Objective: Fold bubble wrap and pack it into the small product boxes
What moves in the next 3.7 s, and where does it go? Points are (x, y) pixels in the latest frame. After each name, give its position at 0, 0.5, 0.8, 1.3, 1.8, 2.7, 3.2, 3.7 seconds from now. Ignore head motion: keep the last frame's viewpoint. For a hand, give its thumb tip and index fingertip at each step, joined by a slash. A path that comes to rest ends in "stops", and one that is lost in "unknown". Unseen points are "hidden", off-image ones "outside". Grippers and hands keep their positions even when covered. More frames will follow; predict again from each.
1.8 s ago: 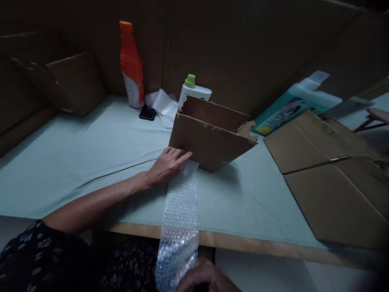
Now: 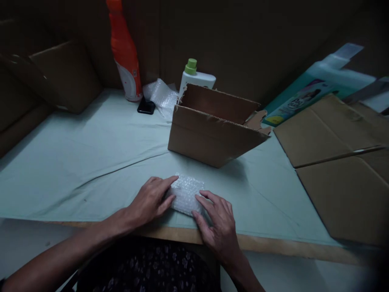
bubble wrap strip: (186, 195) (182, 198) (197, 212) (237, 192) (206, 104) (186, 109) stops
small cardboard box with clear snack bag: (214, 131) (214, 131) (214, 131) (217, 133) (216, 138) (209, 132) (202, 136) (58, 128)
left hand: (172, 193)/(180, 178) (174, 202)/(173, 179) (184, 214)/(188, 180) (183, 121)/(194, 112) (176, 137)/(186, 133) (183, 139)/(177, 114) (169, 148)/(160, 122) (26, 128)/(25, 116)
right hand: (196, 210)/(193, 198) (189, 203)/(185, 195) (200, 222)/(199, 187) (256, 193)/(247, 187) (217, 100)/(207, 97) (230, 143)/(231, 136) (225, 163)/(227, 154) (106, 168)/(98, 138)

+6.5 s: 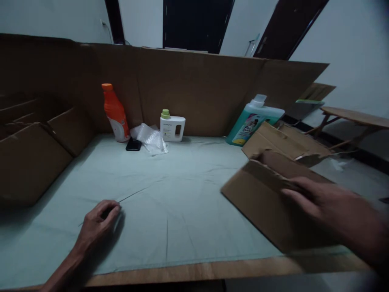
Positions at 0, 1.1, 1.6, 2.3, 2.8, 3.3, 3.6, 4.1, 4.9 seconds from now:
small cardboard box with red packets: (280, 203) (189, 179) (198, 158) (194, 156) (190, 155) (183, 154) (184, 157) (187, 152) (187, 152)
bubble wrap strip: (151, 139) (151, 139) (151, 138) (151, 179) (152, 208) (148, 214) (151, 215) (155, 232) (139, 219)
left hand: (120, 206)/(120, 209) (155, 207)/(157, 195) (147, 154)/(151, 145) (148, 187)/(145, 182) (145, 252)/(156, 238) (139, 222)/(147, 204) (138, 228)/(143, 224) outside (122, 276)/(129, 275)
right hand: (268, 188)/(265, 184) (207, 199)/(207, 197) (205, 176)/(207, 176) (204, 176)/(206, 173) (202, 178)/(203, 172) (200, 180)/(200, 170) (203, 181)/(201, 170) (163, 193)/(168, 192) (129, 204)/(125, 193)

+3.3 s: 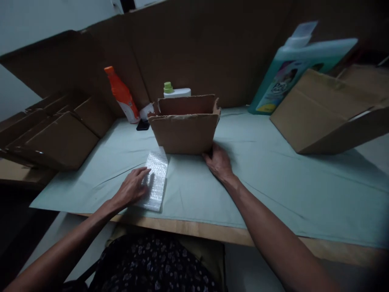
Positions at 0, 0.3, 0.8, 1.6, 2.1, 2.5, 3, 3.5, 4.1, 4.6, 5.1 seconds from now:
bubble wrap strip: (154, 182) (153, 183) (147, 198) (133, 180) (130, 163) (128, 170) (131, 178) (132, 166) (135, 157) (135, 161) (134, 167)
left hand: (143, 185)/(151, 172) (140, 188)/(143, 186) (129, 242)/(135, 244) (126, 216)/(128, 216) (129, 177)/(131, 181) (137, 164)/(142, 160) (142, 170)/(146, 164) (136, 162)/(140, 157) (140, 185)/(142, 174) (134, 177)/(136, 168) (134, 179)/(137, 171)
right hand: (205, 154)/(206, 144) (207, 155)/(207, 144) (165, 164)/(171, 165) (137, 172)/(134, 164) (146, 173)/(147, 168) (134, 202)/(132, 197) (141, 232)/(132, 219) (141, 177)/(140, 181) (147, 182)/(144, 173) stops

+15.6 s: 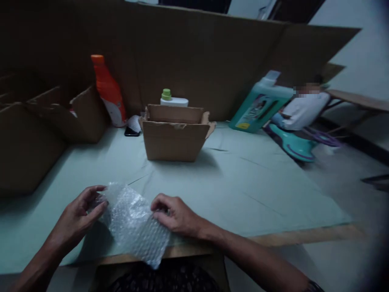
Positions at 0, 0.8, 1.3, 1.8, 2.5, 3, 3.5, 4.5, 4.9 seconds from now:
short bubble wrap sheet: (134, 221) (178, 200) (178, 198) (178, 199) (175, 189) (175, 189) (172, 188) (173, 193) (175, 206)
left hand: (111, 199)/(109, 190) (154, 180)/(153, 167) (152, 183)/(150, 169) (151, 193)/(154, 179) (150, 183)/(147, 166) (152, 196)/(153, 177) (154, 149)/(152, 135) (140, 189)/(142, 188) (165, 177)/(172, 165)
right hand: (156, 215)/(152, 214) (265, 168)/(270, 177) (308, 201)/(314, 204) (194, 180)/(193, 171) (191, 175)/(189, 165) (204, 183)/(201, 173) (191, 149)/(193, 142) (193, 187)/(190, 183) (185, 228)/(179, 222)

